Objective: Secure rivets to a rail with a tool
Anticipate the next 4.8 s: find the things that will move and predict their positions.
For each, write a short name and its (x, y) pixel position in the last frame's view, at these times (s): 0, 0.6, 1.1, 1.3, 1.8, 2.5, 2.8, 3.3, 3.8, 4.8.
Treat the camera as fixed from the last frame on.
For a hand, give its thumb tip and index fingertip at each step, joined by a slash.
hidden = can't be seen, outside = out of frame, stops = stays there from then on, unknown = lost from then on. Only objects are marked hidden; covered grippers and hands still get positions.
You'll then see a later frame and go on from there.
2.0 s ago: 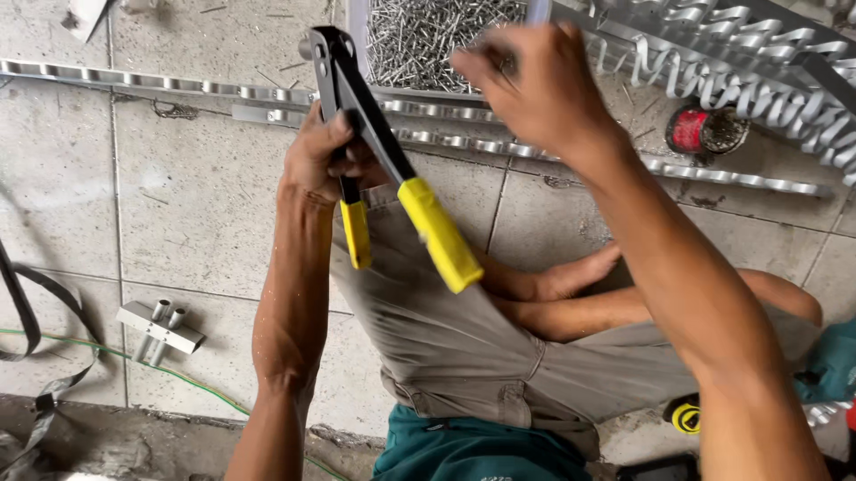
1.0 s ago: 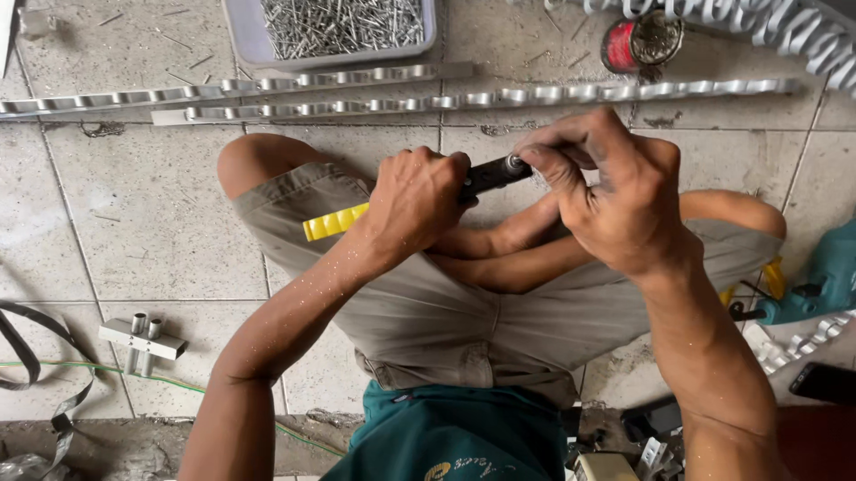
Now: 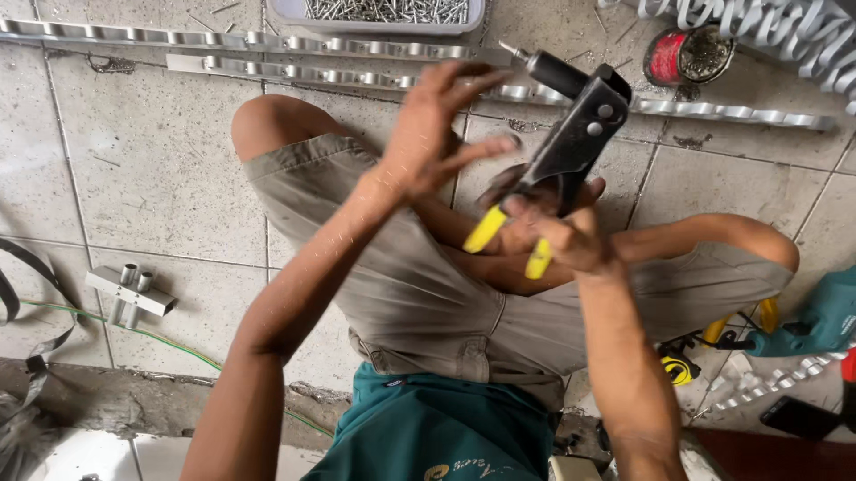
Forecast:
hand riveter with yellow grips: (562, 154) (504, 137) (455, 128) (461, 137) (471, 135) (464, 138) (464, 135) (469, 146) (413, 159) (370, 185)
long wavy aluminium rail: (506, 91) (474, 88) (454, 85) stops
left hand: (513, 155)/(510, 77) (459, 85)/(455, 77) (422, 80)/(436, 103) (426, 70)/(465, 107) (427, 74)/(463, 114) (421, 75)/(462, 111) (420, 74)/(462, 107) (404, 75)/(468, 97) (401, 107)/(443, 111) (394, 201)/(378, 209)
right hand: (514, 205)/(503, 183) (496, 154)/(514, 142) (462, 164)/(485, 80) (477, 193)/(488, 155) (473, 197)/(494, 196) (477, 186)/(484, 178) (481, 194)/(496, 189) (475, 184)/(487, 186) (410, 212)/(454, 238) outside

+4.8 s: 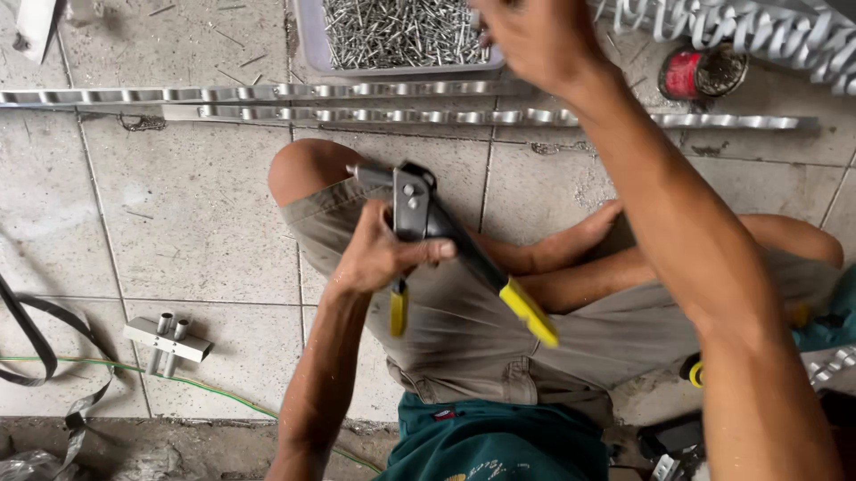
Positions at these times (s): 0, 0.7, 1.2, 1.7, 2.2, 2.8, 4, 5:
hand riveter with yellow grips: (431, 234) (497, 223) (592, 215) (551, 172) (535, 164) (506, 169) stops
long wavy aluminium rail: (490, 116) (490, 116) (490, 116) (469, 117) (455, 118) stops
left hand: (457, 249)/(438, 255) (534, 237)/(516, 215) (640, 240)/(621, 201) (478, 122)/(477, 118) (473, 120)/(475, 116) (471, 116)/(494, 152) (466, 119)/(502, 147) (464, 121)/(501, 151)
right hand: outside (639, 216)/(648, 202) (548, 256)/(560, 188) (541, 192)/(562, 172) (527, 184)/(546, 164) (507, 225)/(539, 129) (510, 234)/(542, 179) (522, 246)/(541, 243)

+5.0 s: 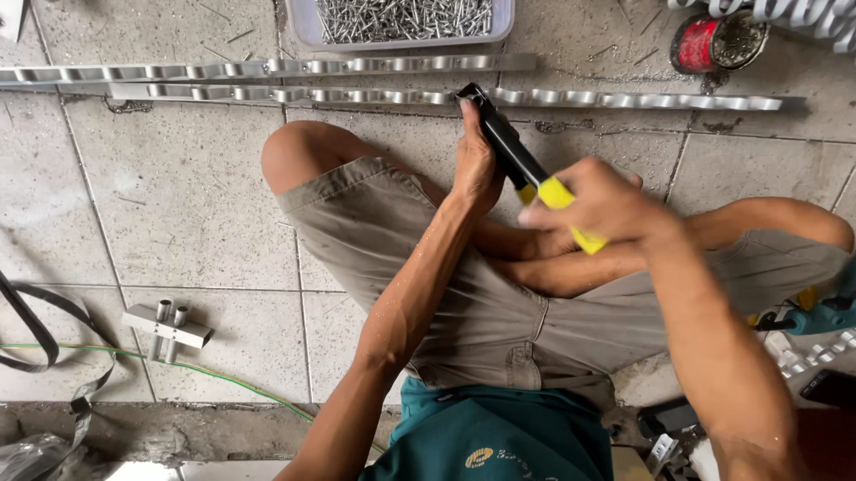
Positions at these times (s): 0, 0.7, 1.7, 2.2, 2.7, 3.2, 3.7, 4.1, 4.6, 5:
hand riveter with yellow grips: (512, 154) (518, 149) (518, 271) (516, 199) (500, 176) (479, 193) (614, 158) (612, 169) (548, 148) (551, 132)
long wavy aluminium rail: (452, 98) (452, 98) (452, 98) (452, 98) (452, 98) (452, 98) (452, 98) (461, 96) (435, 96) (429, 96)
silver blind rivet: hidden hidden hidden hidden hidden (615, 193) (564, 126) (539, 94) hidden hidden
left hand: (464, 98)/(503, 129) (417, 96)/(486, 121) (539, 279)/(519, 276) (547, 212)/(522, 208) (524, 201)/(490, 195) (521, 200)/(500, 175) (682, 170)/(660, 108) (488, 108)/(489, 90) (493, 102)/(484, 92) (489, 100)/(479, 94)
right hand: (524, 229)/(544, 227) (510, 187)/(527, 202) outside unknown

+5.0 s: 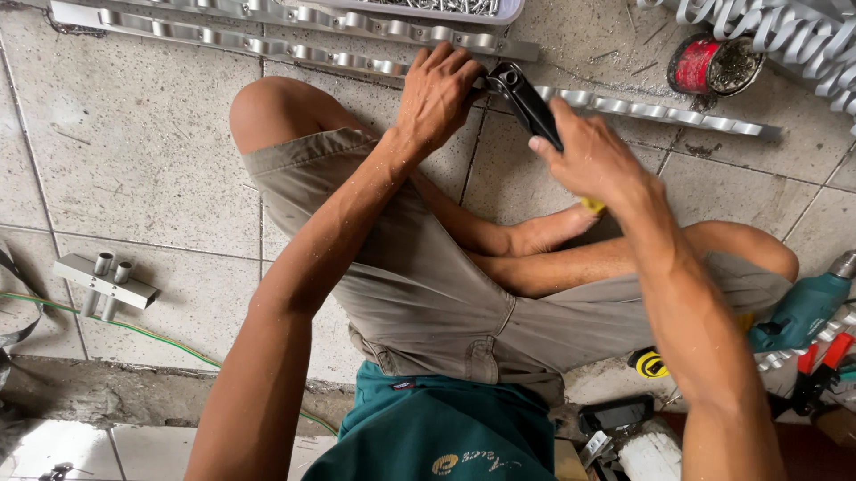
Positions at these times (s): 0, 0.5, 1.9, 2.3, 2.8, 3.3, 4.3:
hand riveter with yellow grips: (546, 131) (498, 140) (505, 144) (509, 149) (505, 140) (604, 144) (499, 173)
long wavy aluminium rail: (425, 72) (401, 70) stops
left hand: (487, 87)/(478, 79) (465, 89)/(485, 90) (480, 74)/(510, 121) (468, 77)/(502, 120) (436, 66)/(507, 94) (620, 149)/(606, 149) (515, 205)/(482, 180)
right hand: (536, 146)/(542, 112) (505, 185)/(533, 80) (498, 196)/(510, 194) (508, 200)/(530, 212) (506, 180)/(514, 191) (649, 152)/(670, 199) (579, 42)/(598, 10)

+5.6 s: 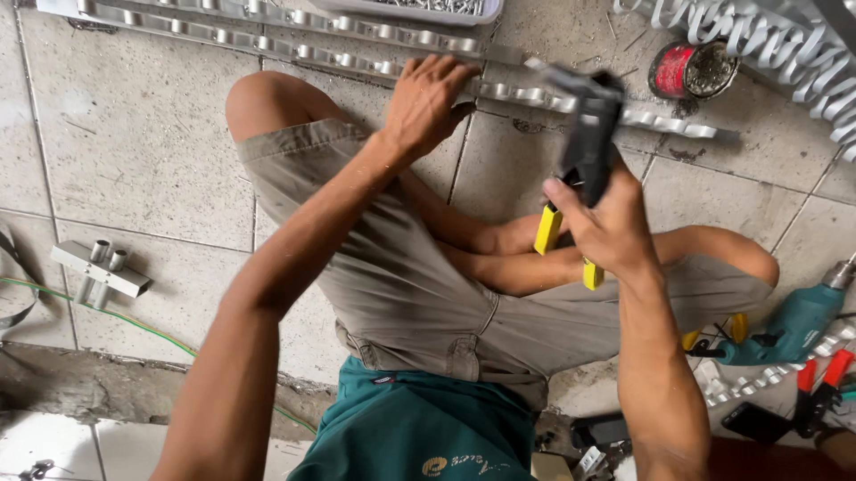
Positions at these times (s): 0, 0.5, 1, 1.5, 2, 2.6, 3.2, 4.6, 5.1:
hand riveter with yellow grips: (583, 160) (521, 137) (470, 128) (480, 128) (485, 128) (481, 125) (484, 129) (444, 242) (464, 131)
long wavy aluminium rail: (404, 72) (392, 64) (375, 49) stops
silver blind rivet: (532, 63) (472, 78) hidden hidden hidden hidden hidden hidden hidden
left hand: (478, 100)/(478, 68) (472, 83)/(470, 77) (431, 104)/(428, 78) (457, 68)/(483, 112) (447, 63)/(486, 104) (443, 64)/(486, 102) (441, 67)/(487, 106) (463, 255)/(446, 256) (487, 168)/(463, 137)
right hand: (548, 181)/(557, 165) (507, 145)/(531, 133) (465, 150)/(496, 63) (487, 186)/(496, 182) (483, 181)/(497, 178) (482, 177)/(495, 176) (482, 179)/(498, 187) outside outside/(639, 34)

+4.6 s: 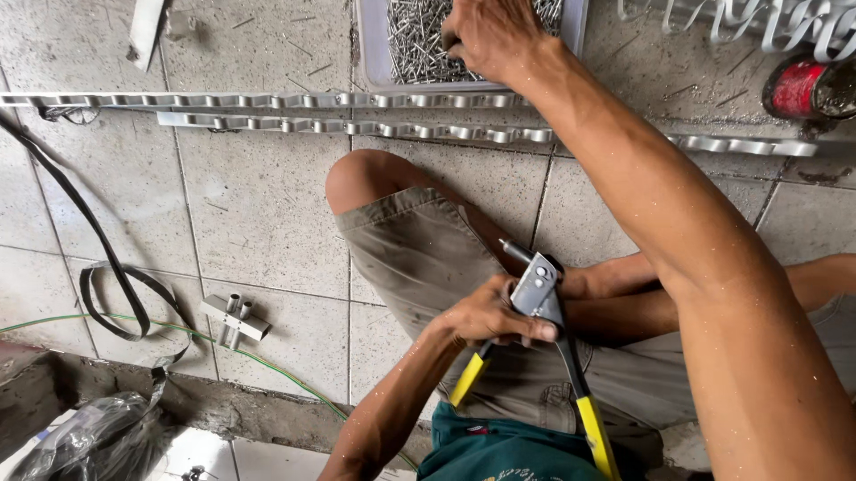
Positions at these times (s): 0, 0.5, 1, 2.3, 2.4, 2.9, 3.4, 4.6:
hand riveter with yellow grips: (532, 318) (548, 219) (559, 250) (614, 202) (612, 201) (572, 192) (568, 191) (564, 189)
long wavy aluminium rail: (475, 132) (475, 132) (475, 132) (458, 135) (457, 135) (432, 139) stops
left hand: (554, 334)/(535, 330) (574, 252)/(547, 223) (595, 264)/(583, 243) (554, 148)/(553, 136) (553, 148)/(552, 136) (545, 184)/(524, 164) (545, 137)/(580, 171) (526, 133)/(566, 160)
right hand: (452, 55)/(453, 48) (700, 118)/(746, 149) (761, 306)/(796, 310) (598, 214)/(630, 195) (596, 212)/(626, 195) (581, 221)/(597, 134) (560, 241)/(583, 235) (579, 245)/(595, 247)

